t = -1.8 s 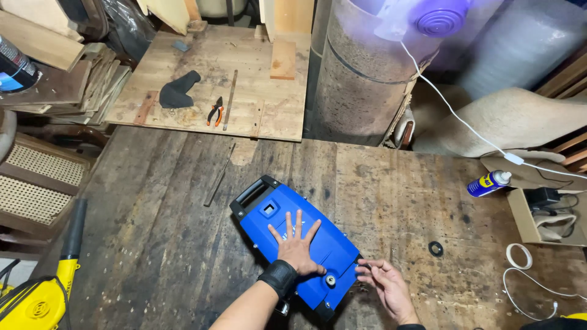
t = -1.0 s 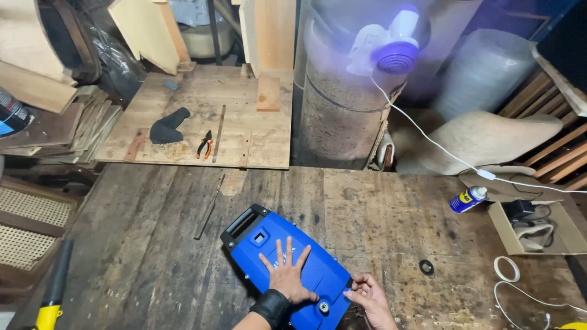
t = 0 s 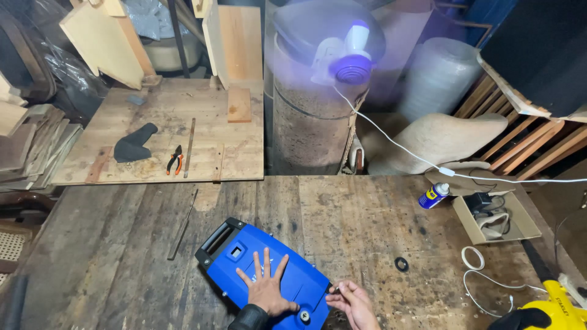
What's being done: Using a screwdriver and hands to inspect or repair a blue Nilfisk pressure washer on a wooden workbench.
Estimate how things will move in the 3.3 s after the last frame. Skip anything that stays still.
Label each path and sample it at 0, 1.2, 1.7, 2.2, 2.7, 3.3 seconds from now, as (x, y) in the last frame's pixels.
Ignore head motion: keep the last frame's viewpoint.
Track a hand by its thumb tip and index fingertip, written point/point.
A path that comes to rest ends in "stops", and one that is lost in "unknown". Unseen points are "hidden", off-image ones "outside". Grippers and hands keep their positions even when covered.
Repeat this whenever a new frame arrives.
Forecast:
right hand: (344, 283)/(337, 285) (334, 279)/(329, 286) (339, 277)/(335, 287) (333, 283)/(332, 291) (332, 289)/(337, 286) (337, 273)/(334, 281)

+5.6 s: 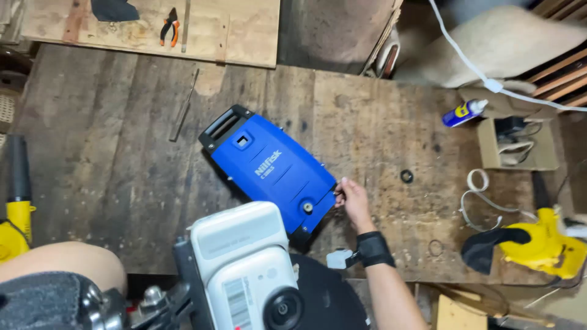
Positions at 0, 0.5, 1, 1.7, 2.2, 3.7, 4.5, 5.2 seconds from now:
right hand: (343, 183)/(336, 194) (342, 182)/(335, 188) (348, 187)/(342, 193) (346, 191)/(342, 195) (345, 188)/(341, 193) (348, 197)/(340, 197) (336, 204)/(339, 196) (343, 200)/(342, 191)

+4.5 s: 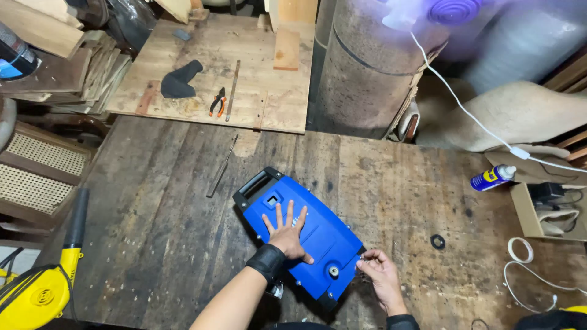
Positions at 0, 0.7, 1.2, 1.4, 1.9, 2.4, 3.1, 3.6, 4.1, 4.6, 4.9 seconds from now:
small metal L-shaped screwdriver key: (362, 257) (366, 256) (366, 253) (367, 250) (361, 254) (367, 252) (388, 261) (373, 261) (365, 267) (367, 268) (370, 270)
left hand: (312, 264)/(302, 204) (311, 262)/(302, 203) (312, 262)/(302, 203) (312, 263)/(302, 203) (312, 262)/(302, 203) (313, 262)/(303, 203) (280, 271)/(289, 210) (308, 270)/(295, 210) (313, 265)/(309, 213) stops
right hand: (360, 262)/(364, 254) (367, 258)/(366, 249) (376, 252)/(366, 249) (375, 245)/(367, 248) (359, 256)/(362, 250) (381, 248)/(371, 243) (395, 257)/(384, 252) (377, 261)/(374, 252) (371, 262)/(366, 259) (374, 266)/(370, 261) (378, 270)/(376, 264)

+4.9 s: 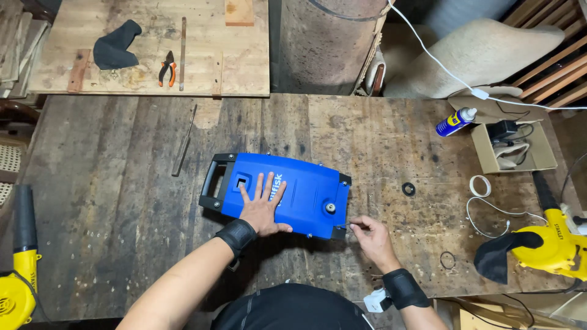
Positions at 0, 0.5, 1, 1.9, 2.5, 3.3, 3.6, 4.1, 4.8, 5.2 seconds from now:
right hand: (353, 226)/(352, 221) (351, 230)/(348, 224) (346, 222)/(338, 223) (342, 214)/(340, 223) (346, 222)/(344, 220) (343, 220)/(340, 223) (345, 219)/(341, 226) (340, 218)/(342, 237) (341, 222)/(346, 230) (340, 230)/(345, 237)

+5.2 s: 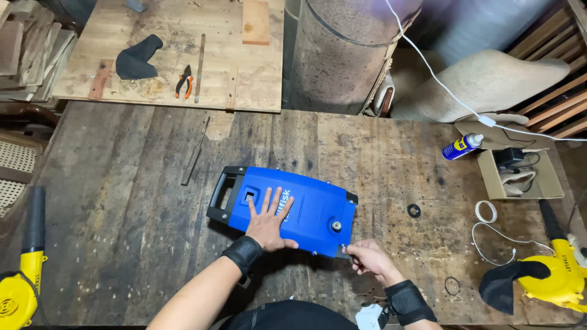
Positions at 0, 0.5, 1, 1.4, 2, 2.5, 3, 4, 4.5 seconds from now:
small metal L-shaped screwdriver key: (345, 248) (350, 246) (350, 245) (345, 233) (377, 225) (378, 229) (383, 210) (352, 260) (353, 257)
right hand: (345, 249)/(350, 257) (357, 256)/(359, 254) (353, 246)/(350, 241) (348, 238)/(350, 243) (369, 241)/(372, 247) (376, 234)/(377, 232) (378, 218)/(381, 214) (363, 266)/(362, 264) (363, 264)/(361, 262)

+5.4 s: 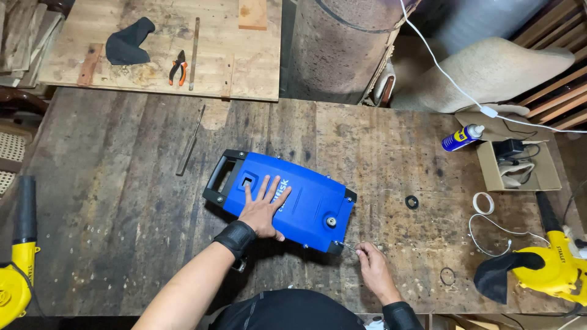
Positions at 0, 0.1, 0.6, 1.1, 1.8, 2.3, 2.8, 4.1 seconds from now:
small metal L-shaped screwdriver key: (349, 244) (348, 245) (350, 243) (345, 232) (338, 236) (335, 238) (346, 245) (344, 249)
right hand: (359, 251)/(358, 249) (358, 251)/(358, 249) (359, 244)/(355, 242) (349, 225)/(351, 222) (339, 230)/(342, 231) (343, 242)/(343, 237) (352, 250)/(352, 246) (350, 255)/(349, 248)

